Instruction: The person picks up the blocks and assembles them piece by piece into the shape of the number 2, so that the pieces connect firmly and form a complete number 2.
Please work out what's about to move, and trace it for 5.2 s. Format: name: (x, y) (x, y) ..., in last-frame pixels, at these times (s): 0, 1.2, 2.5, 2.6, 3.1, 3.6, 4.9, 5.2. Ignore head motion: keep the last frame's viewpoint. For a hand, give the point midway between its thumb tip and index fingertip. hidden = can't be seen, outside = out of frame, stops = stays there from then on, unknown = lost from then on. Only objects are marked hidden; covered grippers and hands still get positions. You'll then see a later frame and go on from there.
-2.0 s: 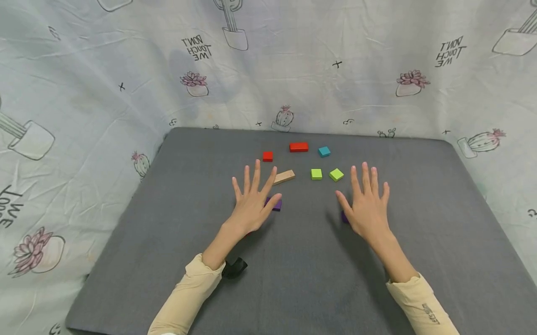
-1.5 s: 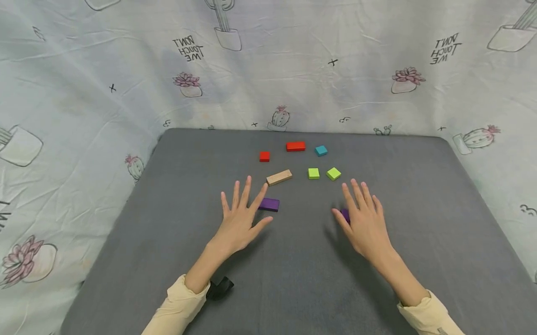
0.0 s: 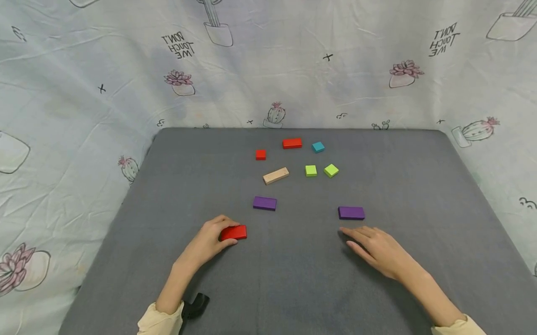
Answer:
red rectangular block: (234, 233) (261, 233) (281, 237) (282, 237) (285, 239) (285, 239) (290, 245) (290, 245)
left hand: (235, 236) (262, 235) (283, 240) (284, 240) (287, 243) (287, 244) (291, 251) (291, 250)
right hand: (343, 238) (343, 238) (345, 240) (345, 240) (345, 240) (345, 234) (353, 208) (353, 213)

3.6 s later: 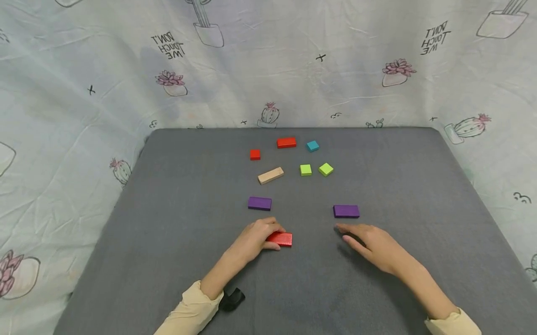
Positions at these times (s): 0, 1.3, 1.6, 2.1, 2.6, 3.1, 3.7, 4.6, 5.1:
purple rectangular block: (347, 211) (347, 211) (347, 211) (350, 209) (350, 208) (350, 211) (344, 221) (329, 230) (322, 239)
right hand: (339, 233) (348, 207) (347, 212) (347, 213) (347, 212) (348, 216) (342, 225) (326, 235) (317, 243)

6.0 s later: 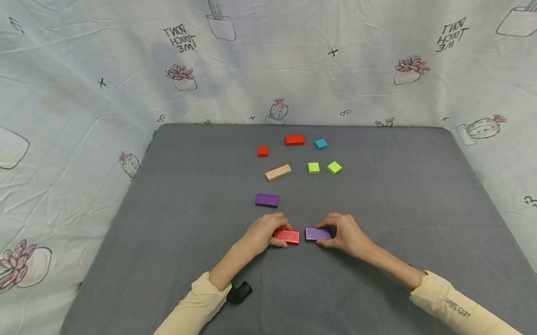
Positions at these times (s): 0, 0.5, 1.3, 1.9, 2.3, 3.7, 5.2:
purple rectangular block: (318, 234) (316, 235) (312, 236) (310, 235) stops
left hand: (289, 241) (288, 241) (288, 241) (288, 242) (288, 242) (288, 243) (266, 205)
right hand: (314, 238) (313, 238) (308, 240) (298, 241) (295, 241) stops

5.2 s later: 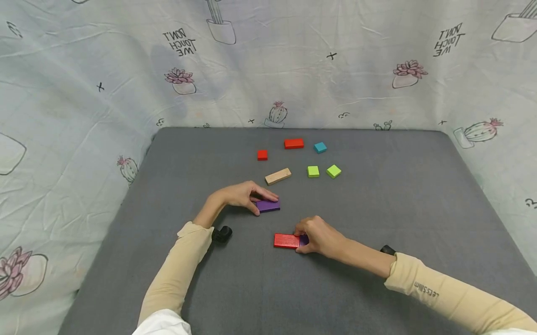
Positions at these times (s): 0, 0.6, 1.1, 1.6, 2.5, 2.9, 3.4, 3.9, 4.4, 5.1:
purple rectangular block: (268, 206) (271, 208) (275, 201) (280, 201) (286, 216) (286, 219) (286, 222) stops
left hand: (266, 209) (271, 212) (274, 204) (279, 205) (285, 220) (286, 224) (286, 227) (287, 226) (287, 225) (279, 231)

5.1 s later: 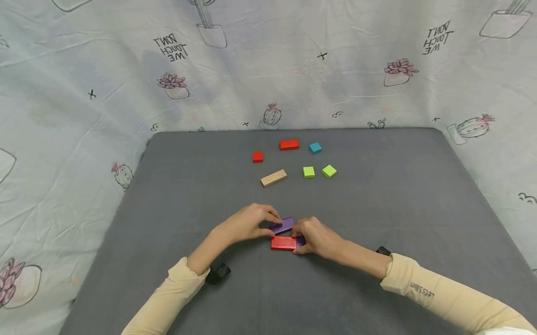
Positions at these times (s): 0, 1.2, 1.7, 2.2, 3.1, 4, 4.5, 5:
right hand: (290, 248) (294, 246) (293, 246) (293, 247) (315, 181) (319, 172) (308, 173) (281, 177)

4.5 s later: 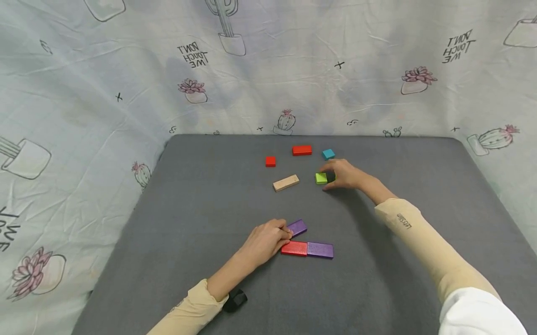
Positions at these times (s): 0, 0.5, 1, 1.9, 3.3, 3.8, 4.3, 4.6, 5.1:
natural wood block: (286, 182) (286, 182) (286, 183) (304, 189) (311, 209) (315, 216) stops
right hand: (320, 181) (293, 183) (287, 185) (307, 187) (311, 205) (315, 212) stops

